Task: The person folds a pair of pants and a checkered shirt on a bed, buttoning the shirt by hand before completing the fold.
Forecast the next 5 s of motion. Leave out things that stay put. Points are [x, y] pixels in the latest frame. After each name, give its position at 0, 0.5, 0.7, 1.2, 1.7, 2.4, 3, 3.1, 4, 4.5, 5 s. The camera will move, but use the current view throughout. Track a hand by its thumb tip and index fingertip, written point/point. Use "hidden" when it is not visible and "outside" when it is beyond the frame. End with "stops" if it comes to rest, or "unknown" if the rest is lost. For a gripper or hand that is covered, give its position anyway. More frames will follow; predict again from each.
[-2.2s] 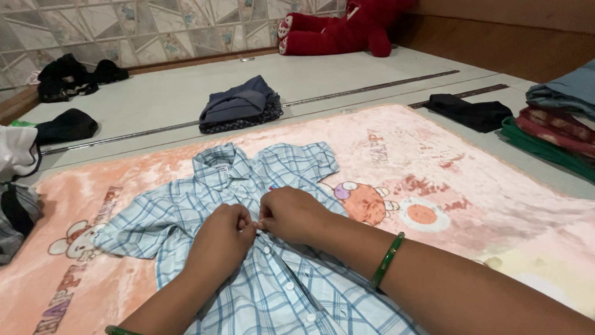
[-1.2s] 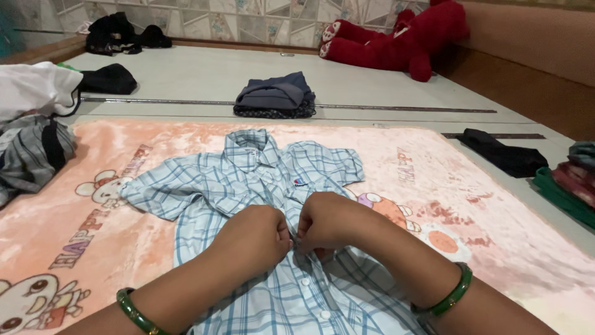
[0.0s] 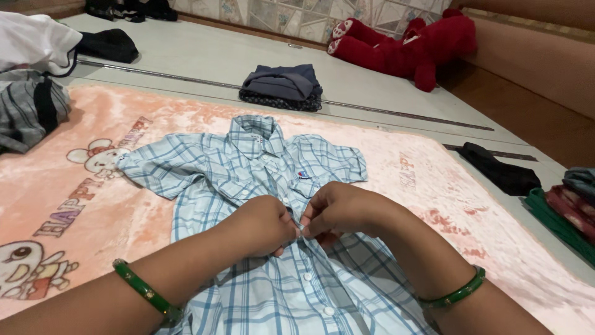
left hand: [295, 233]/[286, 243] [293, 232]/[281, 237] [290, 234]/[280, 240] [293, 235]/[279, 244] [295, 227]/[286, 239] [298, 239]/[279, 241] [303, 282]/[295, 280] [308, 280]/[299, 282] [314, 256]/[312, 270] [307, 233]/[307, 244] [306, 238]/[307, 245]
right hand: [306, 234]/[308, 230] [306, 232]/[307, 231] [305, 239]/[307, 232] [302, 240]/[307, 236] [310, 232]/[308, 228] [317, 249]/[328, 246] [335, 282]/[342, 275] [336, 277]/[341, 272] [335, 258]/[334, 258] [322, 226]/[324, 236] [320, 245]/[324, 242]

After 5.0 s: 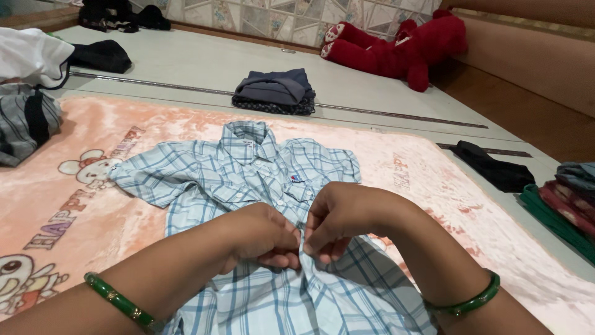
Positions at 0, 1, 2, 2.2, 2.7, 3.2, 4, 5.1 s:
light blue checkered shirt: [290, 244] [290, 245] [290, 246] [290, 246] [283, 238] [273, 194] [270, 194] [281, 195]
left hand: [296, 241]/[297, 249] [299, 247]/[299, 248] [301, 248]/[305, 251] [265, 190]/[260, 189] [206, 190]/[189, 163] [170, 140]/[161, 110] [284, 243]/[290, 223] [314, 229]/[313, 226]
right hand: [310, 248]/[313, 245] [312, 260]/[318, 253] [317, 253]/[320, 253] [328, 210]/[336, 209] [332, 202]/[350, 189] [330, 161]/[334, 143] [313, 232]/[318, 225] [326, 229]/[339, 227]

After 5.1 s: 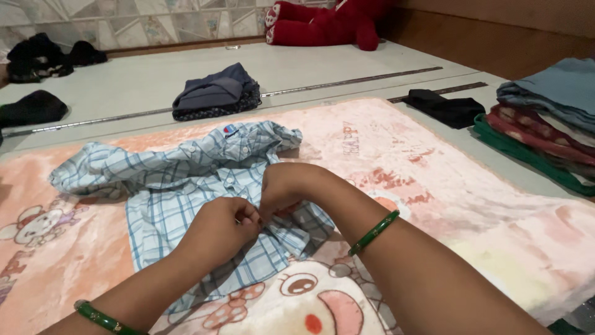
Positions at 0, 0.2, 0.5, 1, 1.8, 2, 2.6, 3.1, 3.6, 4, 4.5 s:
left hand: [254, 225]/[255, 222] [254, 229]/[256, 231] [254, 233]/[258, 234] [255, 226]/[258, 230] [257, 222]/[255, 234] [254, 223]/[256, 234] [252, 223]/[255, 237] [253, 220]/[253, 239] [254, 231]/[249, 234] [248, 229]/[242, 227] [246, 248]/[226, 245]
right hand: [267, 221]/[281, 216] [271, 217]/[285, 208] [263, 228]/[278, 212] [267, 223]/[267, 217] [263, 213]/[269, 221] [264, 222]/[268, 222] [263, 234]/[273, 228] [265, 220]/[266, 223] [265, 225]/[270, 231] [262, 230]/[274, 227] [272, 246]/[270, 239]

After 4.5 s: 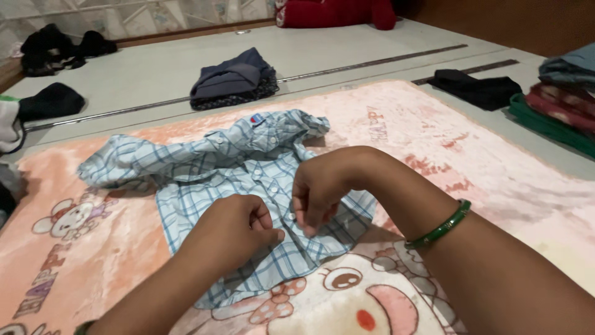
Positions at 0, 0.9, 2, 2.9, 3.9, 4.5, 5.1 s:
light blue checkered shirt: [249, 194] [227, 208] [215, 209] [210, 206] [184, 178] [215, 171] [179, 165]
left hand: [283, 237]/[262, 234] [147, 299]/[161, 281] [147, 297]/[155, 278] [145, 256]/[144, 244] [145, 252]/[144, 223] [163, 217]/[140, 158] outside
right hand: [310, 235]/[306, 227] [315, 268]/[302, 244] [316, 293]/[300, 258] [286, 314]/[291, 261] [264, 163]/[257, 154] [299, 102]/[264, 77] [292, 97]/[283, 89]

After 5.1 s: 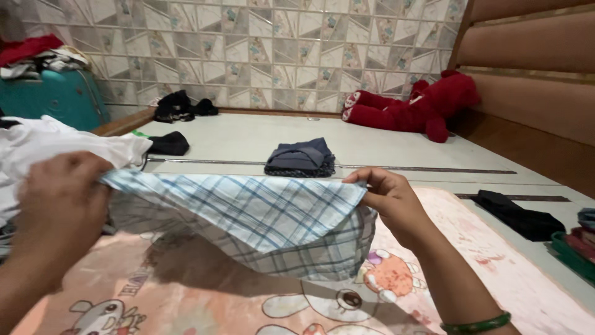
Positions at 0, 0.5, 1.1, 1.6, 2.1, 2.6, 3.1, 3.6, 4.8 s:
light blue checkered shirt: [260, 221] [275, 226] [271, 248] [280, 244] [280, 245] [280, 248] [280, 248] [272, 246] [285, 262]
left hand: [104, 184]/[106, 169] [214, 140]/[220, 121] [162, 308]/[143, 291] [182, 264]/[187, 255] [206, 266]/[201, 246] [211, 256]/[201, 243] [209, 244]/[194, 246] [184, 276]/[175, 261] [177, 332]/[180, 325]
right hand: [353, 190]/[347, 182] [393, 198]/[379, 198] [382, 271]/[384, 220] [384, 256]/[378, 219] [381, 285]/[366, 260] [382, 290]/[366, 263] [381, 287]/[368, 262] [396, 269]/[382, 252] [407, 283]/[411, 271]

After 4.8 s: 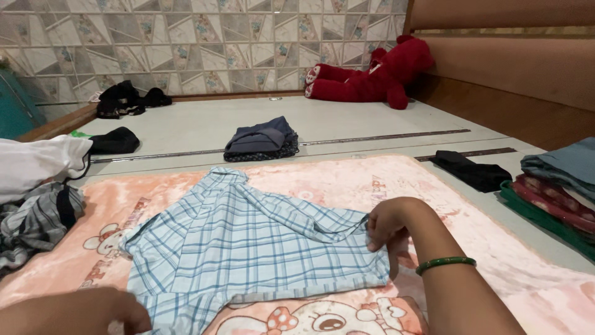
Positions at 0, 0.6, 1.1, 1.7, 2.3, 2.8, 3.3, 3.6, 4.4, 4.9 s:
light blue checkered shirt: [251, 249] [245, 249] [255, 234] [247, 245] [265, 241] [267, 233] stops
left hand: outside/[143, 332] [181, 212]/[182, 202] [179, 223]/[175, 208] [160, 216]/[153, 203] [195, 191]/[183, 203] [196, 186]/[185, 181] [197, 179]/[197, 169] [197, 179]/[197, 170] [199, 186]/[199, 175] [197, 190]/[199, 179]
right hand: [373, 250]/[377, 239] [301, 229]/[304, 215] [319, 160]/[318, 159] [289, 201]/[290, 189] [329, 180]/[341, 184] [317, 173]/[323, 171] [319, 179]/[334, 185] [321, 186]/[332, 185] [322, 175]/[328, 174] [335, 192]/[333, 181]

